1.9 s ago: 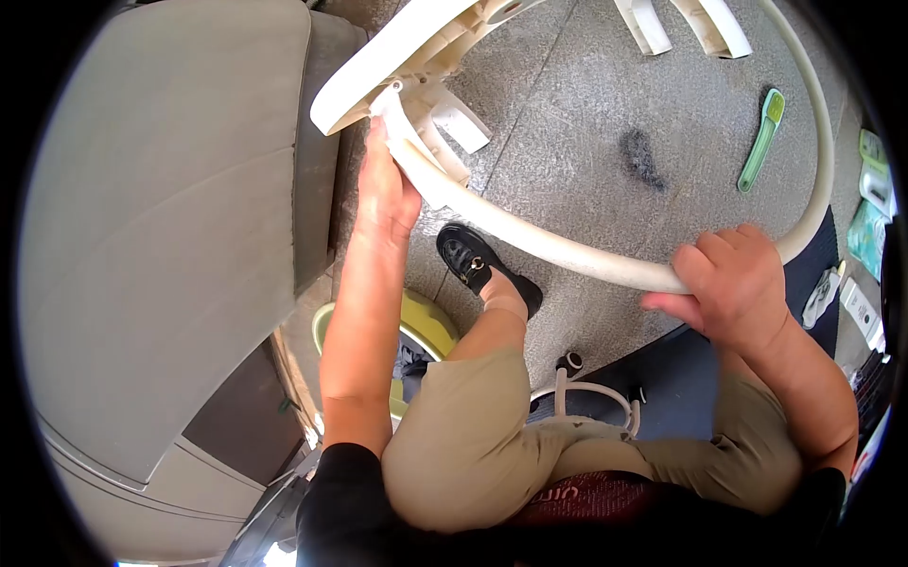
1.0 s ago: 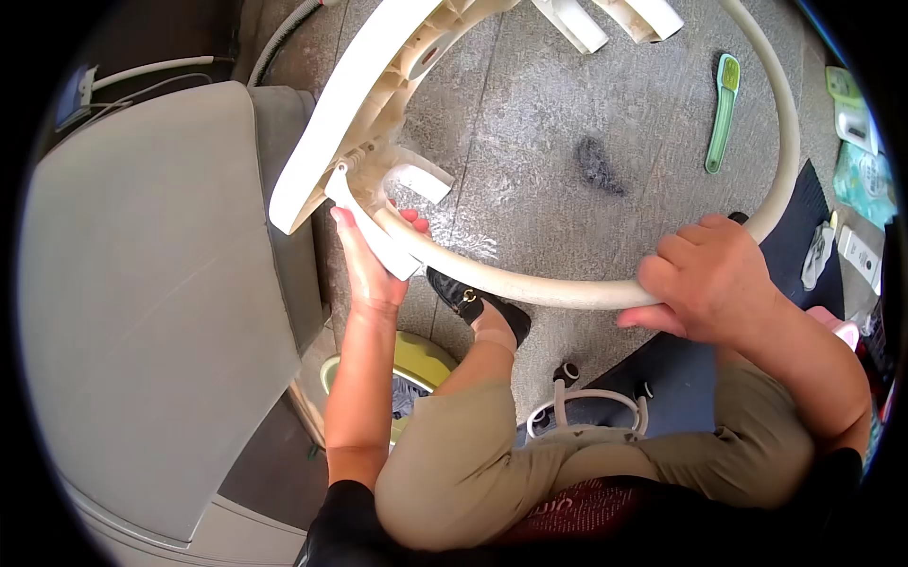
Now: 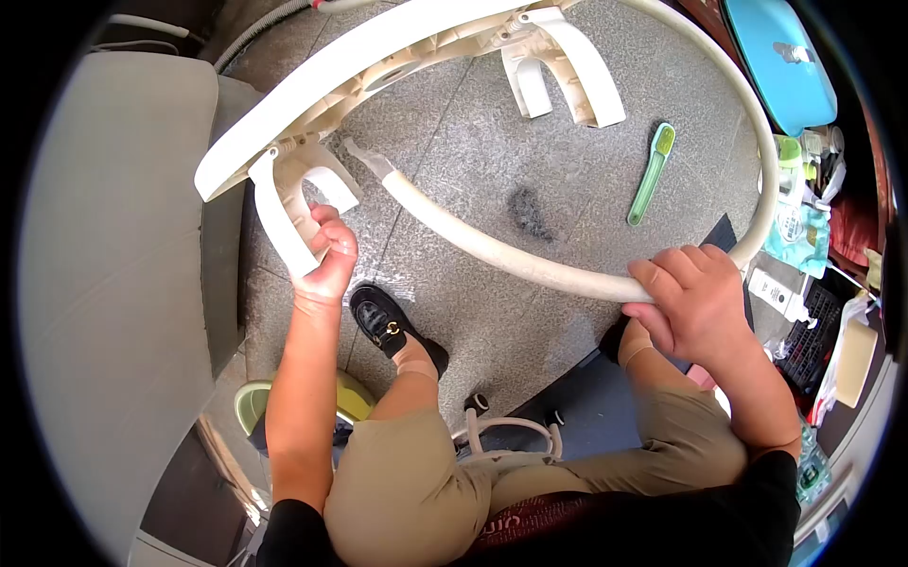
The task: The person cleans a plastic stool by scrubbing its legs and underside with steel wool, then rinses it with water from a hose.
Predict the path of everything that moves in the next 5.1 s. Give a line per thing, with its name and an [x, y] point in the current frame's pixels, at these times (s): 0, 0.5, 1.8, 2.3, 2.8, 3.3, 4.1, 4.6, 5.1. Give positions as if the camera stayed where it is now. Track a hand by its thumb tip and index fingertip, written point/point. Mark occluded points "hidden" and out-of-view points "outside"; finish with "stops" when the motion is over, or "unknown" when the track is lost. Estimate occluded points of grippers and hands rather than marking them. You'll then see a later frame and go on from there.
white plastic stool: [390, 64] [389, 60] [394, 62] [398, 61] [403, 69] [400, 70] [404, 72] [407, 71] [419, 69]
beige water hose: [603, 286] [775, 303] [709, 239] [735, 266] [783, 223] [746, 248] [754, 246] [749, 256] [755, 241]
left hand: [289, 211]/[305, 201] [558, 114]/[557, 116] [605, 80]/[609, 86] [610, 80]/[608, 77] [619, 82]/[625, 69] [633, 85]/[645, 87] [627, 87]/[638, 77] [590, 62]/[598, 53] [606, 47]/[596, 53]
right hand: [629, 316]/[641, 277] [807, 356]/[808, 331] [737, 327]/[732, 242] [763, 354]/[764, 266] [806, 310]/[808, 233] [779, 319]/[780, 251] [783, 326]/[788, 252] [776, 330]/[780, 256] [782, 320]/[787, 249]

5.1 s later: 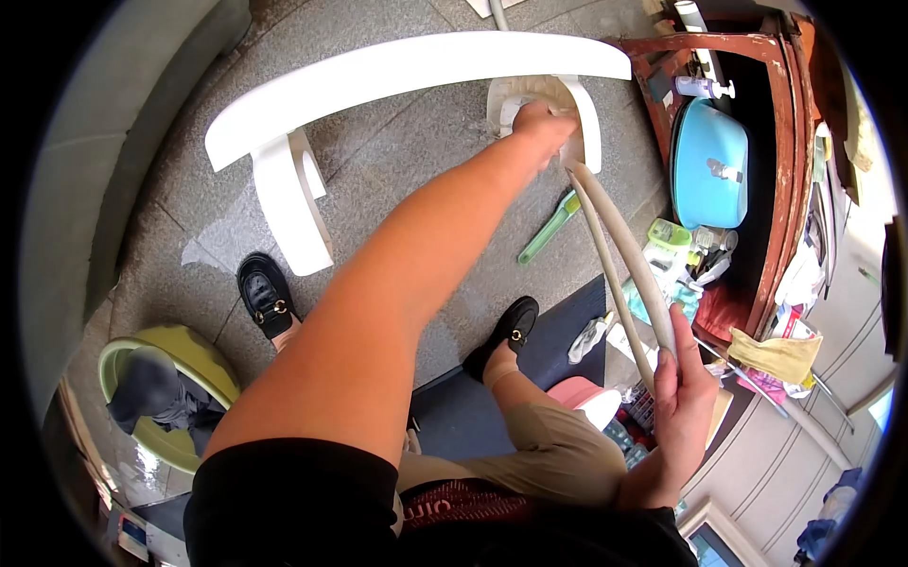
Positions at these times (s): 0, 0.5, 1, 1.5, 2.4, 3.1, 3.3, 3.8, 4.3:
white plastic stool: [414, 65] [411, 66] [413, 69] [414, 80] [419, 99] [423, 118] [422, 118] [430, 104] [443, 122]
beige water hose: [654, 302] [656, 296] [654, 288] [650, 279] [642, 263] [624, 263] [609, 268] [641, 285] [632, 285]
left hand: [578, 121]/[564, 120] [565, 125]/[561, 122] [574, 116]/[575, 113] [537, 115]/[537, 123] [501, 129]/[503, 142] [509, 168]/[510, 148] [511, 174]/[508, 157] [534, 160]/[531, 137] [579, 169]/[556, 172]
right hand: [665, 357]/[678, 311] [667, 355]/[680, 308] [665, 340]/[674, 297] [661, 331]/[672, 285] [652, 310]/[662, 266] [642, 307]/[650, 264] [627, 314]/[635, 268] [655, 333]/[666, 290] [648, 334]/[659, 290]

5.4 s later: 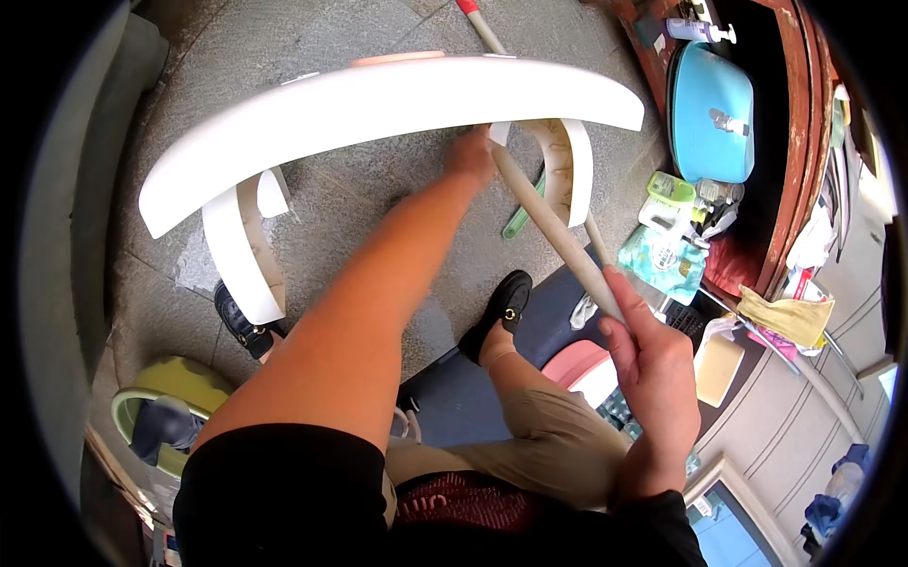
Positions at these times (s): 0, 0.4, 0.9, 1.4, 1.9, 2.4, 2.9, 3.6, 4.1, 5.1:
white plastic stool: [390, 105] [388, 102] [386, 96] [385, 95] [367, 58] [348, 57] [331, 57] [367, 83] [473, 140] [372, 112]
beige water hose: [590, 276] [599, 283] [593, 293] [585, 300] [542, 281] [492, 270] [502, 277] [480, 311] [486, 308] [506, 268]
left hand: [495, 148]/[487, 136] [496, 151]/[486, 146] [496, 162]/[486, 151] [491, 163]/[475, 157] [297, 204]/[283, 183] [300, 205]/[289, 202] [298, 201]/[290, 180] [327, 295]/[317, 267] [372, 238]/[402, 223] [314, 75]/[274, 71]
right hand: [608, 325]/[613, 275] [612, 326]/[619, 275] [607, 335]/[611, 283] [596, 347]/[601, 293] [565, 296]/[540, 280] [514, 286]/[485, 268] [529, 298]/[491, 276] [509, 325]/[471, 299] [496, 335]/[495, 299] [509, 307]/[519, 271]

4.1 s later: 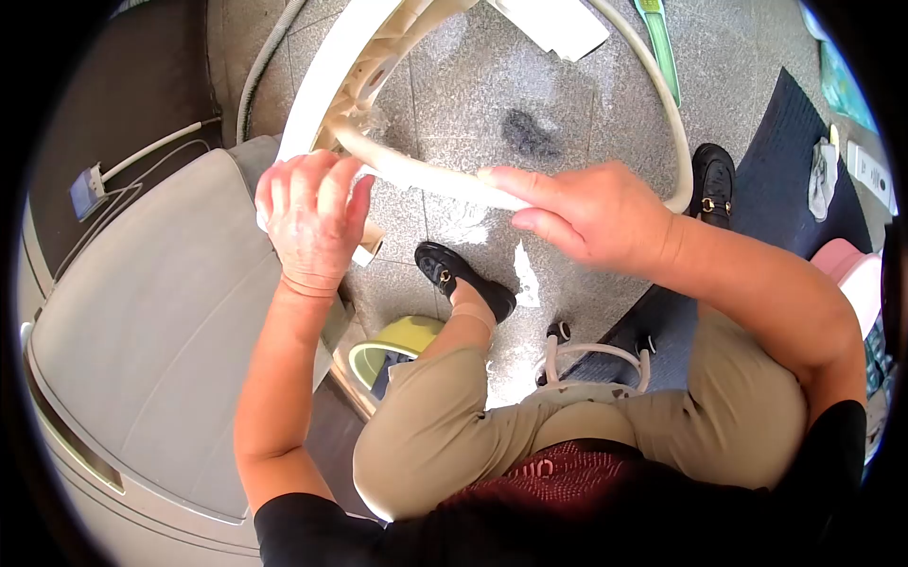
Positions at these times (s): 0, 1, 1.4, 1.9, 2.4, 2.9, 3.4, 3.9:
white plastic stool: [376, 68] [375, 92] [418, 121] [416, 128] [431, 120] [426, 123] [426, 115] [414, 120]
beige water hose: [475, 190] [520, 134] [518, 164] [483, 188] [363, 233] [407, 161] [394, 162] [413, 163]
left hand: [363, 179]/[349, 163] [298, 119]/[298, 126] [381, 177]/[396, 177] [380, 117]/[383, 115] [419, 92]/[416, 90] [413, 90]/[405, 81] [403, 63]/[405, 48] [415, 77]/[415, 63]
right hand: [523, 218]/[490, 175] [569, 179]/[535, 128] [563, 199]/[526, 150] [537, 225]/[491, 170] [399, 291]/[354, 222] [438, 215]/[408, 149] [419, 211]/[393, 147] [438, 210]/[414, 143]

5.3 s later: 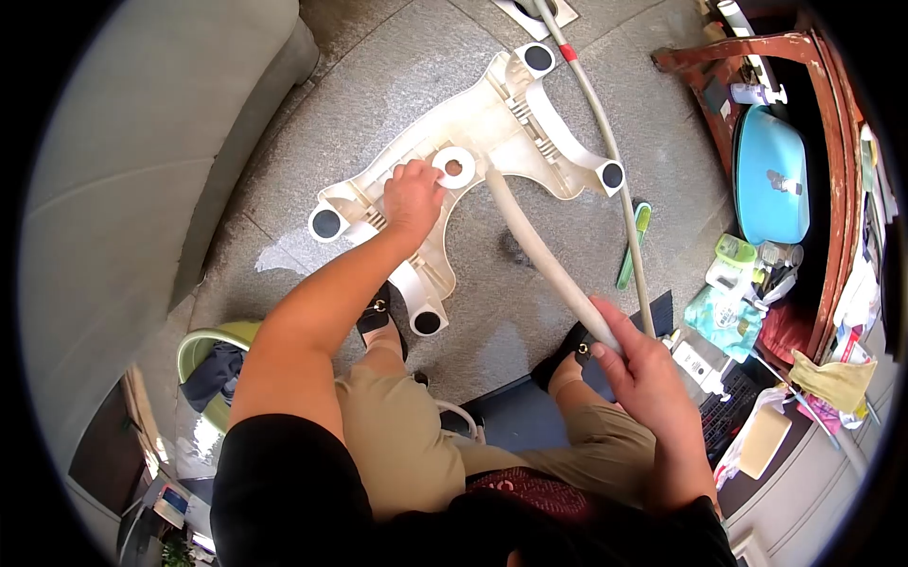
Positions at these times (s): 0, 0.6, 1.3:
left hand: [443, 193]/[440, 174] [420, 201]/[426, 195] [460, 194]/[473, 151]
right hand: [597, 353]/[599, 300] [588, 359]/[590, 310] [584, 348]/[582, 311]

